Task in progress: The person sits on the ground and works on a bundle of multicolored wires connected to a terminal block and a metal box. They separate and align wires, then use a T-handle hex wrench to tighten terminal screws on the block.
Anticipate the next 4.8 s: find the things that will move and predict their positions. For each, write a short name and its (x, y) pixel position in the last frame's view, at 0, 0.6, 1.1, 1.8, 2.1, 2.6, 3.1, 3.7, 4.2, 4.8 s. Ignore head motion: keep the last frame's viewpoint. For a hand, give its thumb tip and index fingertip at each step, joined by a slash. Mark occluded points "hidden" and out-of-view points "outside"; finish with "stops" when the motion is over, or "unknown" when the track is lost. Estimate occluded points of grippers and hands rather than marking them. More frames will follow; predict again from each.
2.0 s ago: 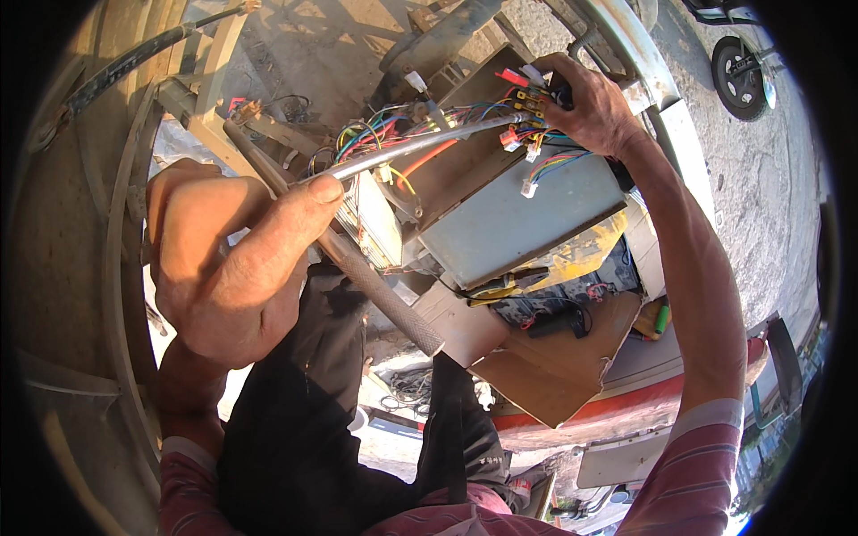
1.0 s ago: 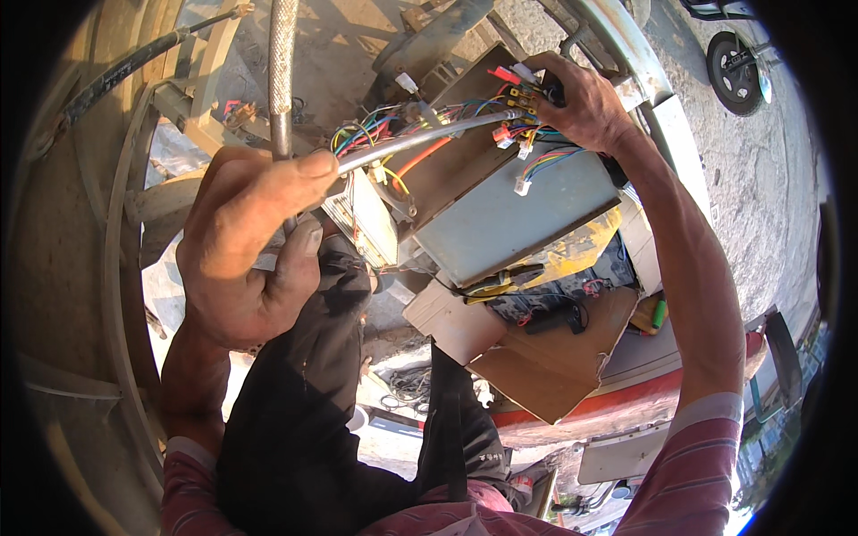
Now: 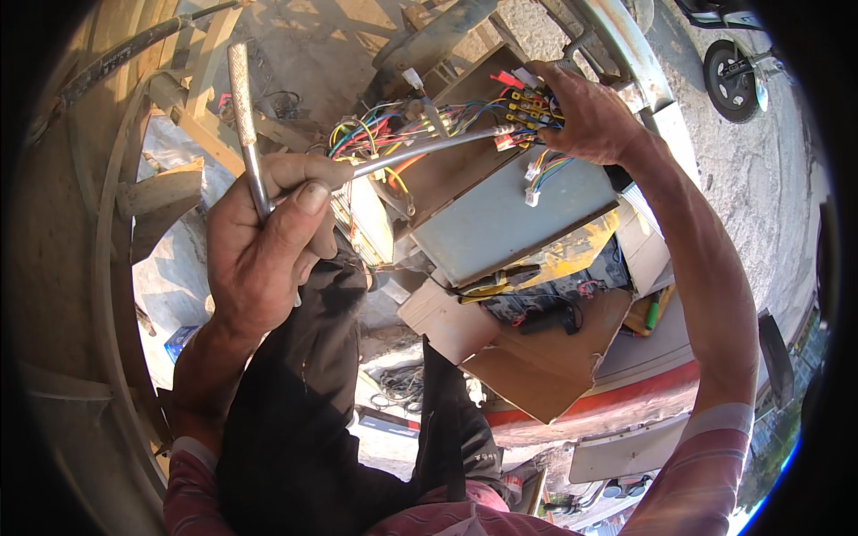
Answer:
T-handle socket wrench: (382, 162) (364, 163) (362, 159) (374, 157) (378, 151) (387, 148) (407, 143) (420, 121) (398, 101) (399, 144)
left hand: (308, 185)/(340, 172) (295, 176)/(330, 165) (291, 172)/(330, 163) (284, 172)/(319, 164) (283, 165)/(318, 158) (294, 162)/(338, 148) (350, 143)/(351, 95) (437, 194)/(425, 77) (398, 173)/(407, 106) (294, 121)/(298, 12)
right hand: (551, 126)/(536, 67) (548, 146)/(544, 126) (548, 147)/(549, 137) stops

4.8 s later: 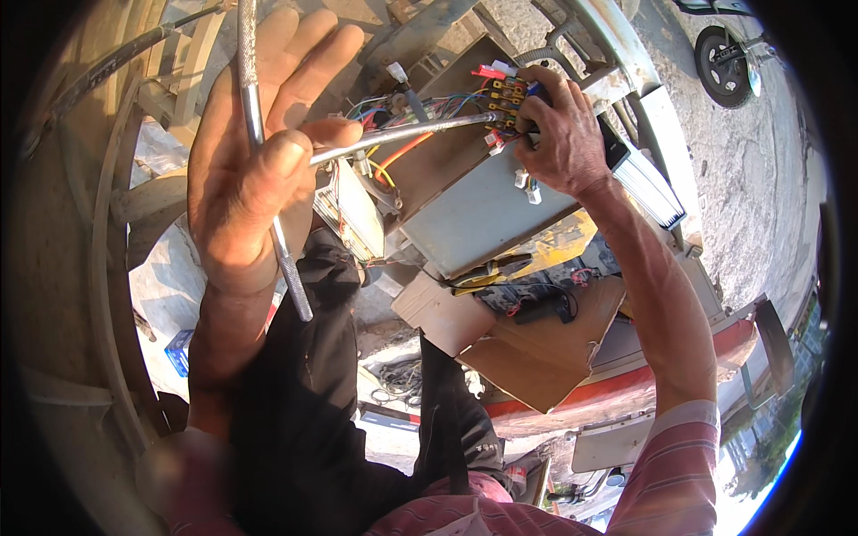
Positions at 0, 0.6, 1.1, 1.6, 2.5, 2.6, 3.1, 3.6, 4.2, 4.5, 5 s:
T-handle socket wrench: (373, 138) (376, 127) (386, 137) (358, 128) (371, 157) (366, 150) (355, 128) (368, 129) (395, 138) (397, 144) (362, 172)
left hand: (266, 122)/(272, 16) (298, 133)/(297, 72) (334, 270)/(353, 187) (259, 144)/(263, 72) (265, 211)/(277, 141) (252, 178)/(236, 98) (238, 121)/(232, 56) (309, 129)/(331, 85) (371, 199)/(383, 180) (369, 222)/(380, 205) (207, 241)/(188, 154)
right hand: (530, 136)/(530, 122) (530, 137)/(535, 125) (527, 137)/(534, 126) (530, 133)/(529, 121) (527, 135)/(533, 125) (527, 135)/(533, 124) (527, 135)/(532, 125) (529, 132)/(528, 120) (458, 169)/(469, 133) (428, 132)/(428, 182) (434, 129)/(412, 147)

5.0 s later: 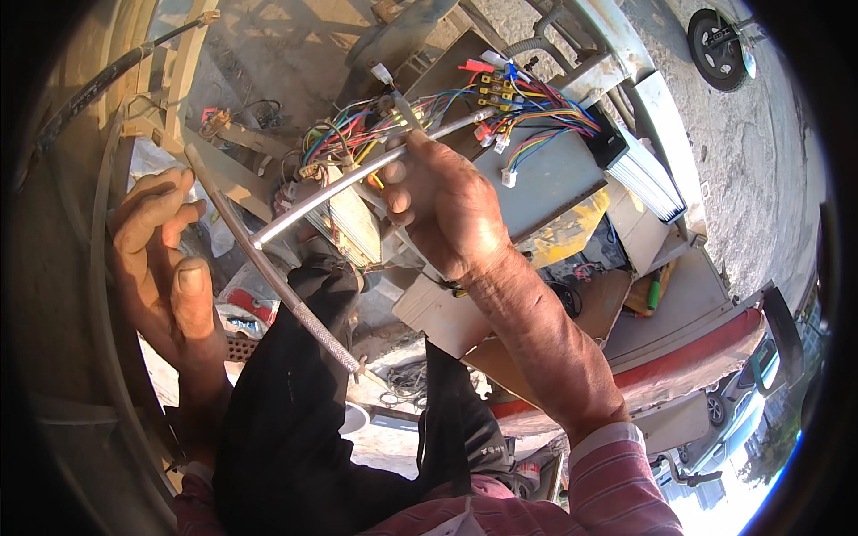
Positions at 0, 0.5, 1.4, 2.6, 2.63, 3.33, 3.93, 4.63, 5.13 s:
T-handle socket wrench: (349, 180) (361, 174) (347, 172) (346, 165) (345, 165) (346, 166) (347, 184) (329, 175) (335, 176)
left hand: (187, 266)/(167, 177) (297, 229)/(306, 197) (230, 209)/(331, 226) (239, 203)/(338, 220) (239, 202)/(338, 220) (240, 206)/(339, 219) (292, 254)/(332, 228) (231, 216)/(278, 193) (231, 214)/(281, 191)
right hand: (420, 131)/(399, 150) (425, 143)/(397, 170) (410, 125)/(383, 157) (522, 119)/(516, 103) (522, 120)/(514, 103) (520, 124)/(514, 110) (521, 130)/(517, 114) (515, 131)/(523, 118) (513, 131)/(529, 122)

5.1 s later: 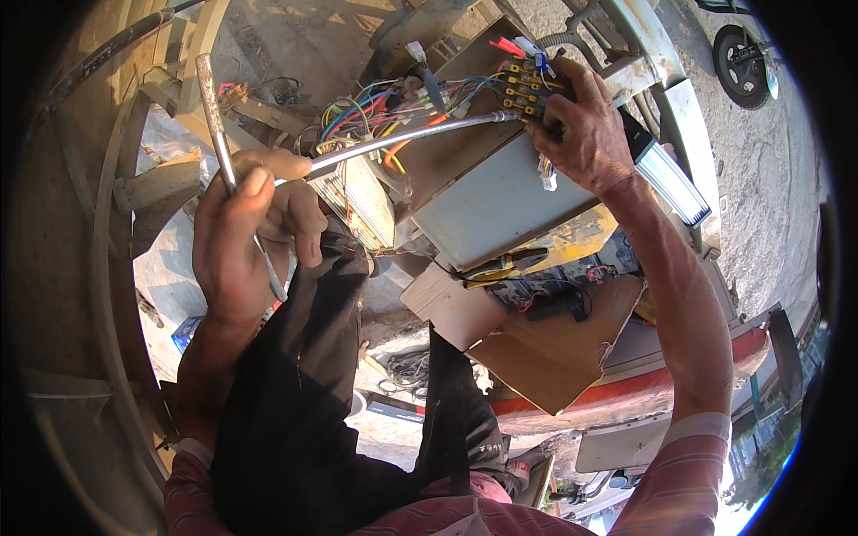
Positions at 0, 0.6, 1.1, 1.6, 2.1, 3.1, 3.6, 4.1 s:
T-handle socket wrench: (358, 149) (376, 177) (423, 133) (330, 134) (365, 147) (391, 187) (382, 166) (396, 198)
left hand: (243, 181)/(299, 161) (324, 219)/(320, 143) (270, 159)/(256, 142) (220, 228)/(238, 119) (246, 200)/(243, 119) (355, 246)/(373, 206) (308, 210)/(338, 192) (369, 247)/(388, 226)
right hand: (540, 123)/(556, 116) (540, 123)/(554, 115) (541, 112)/(562, 110) (543, 124)/(560, 119) (538, 114)/(548, 96) (529, 114)/(531, 62) (530, 113)/(531, 61) (541, 110)/(541, 70)

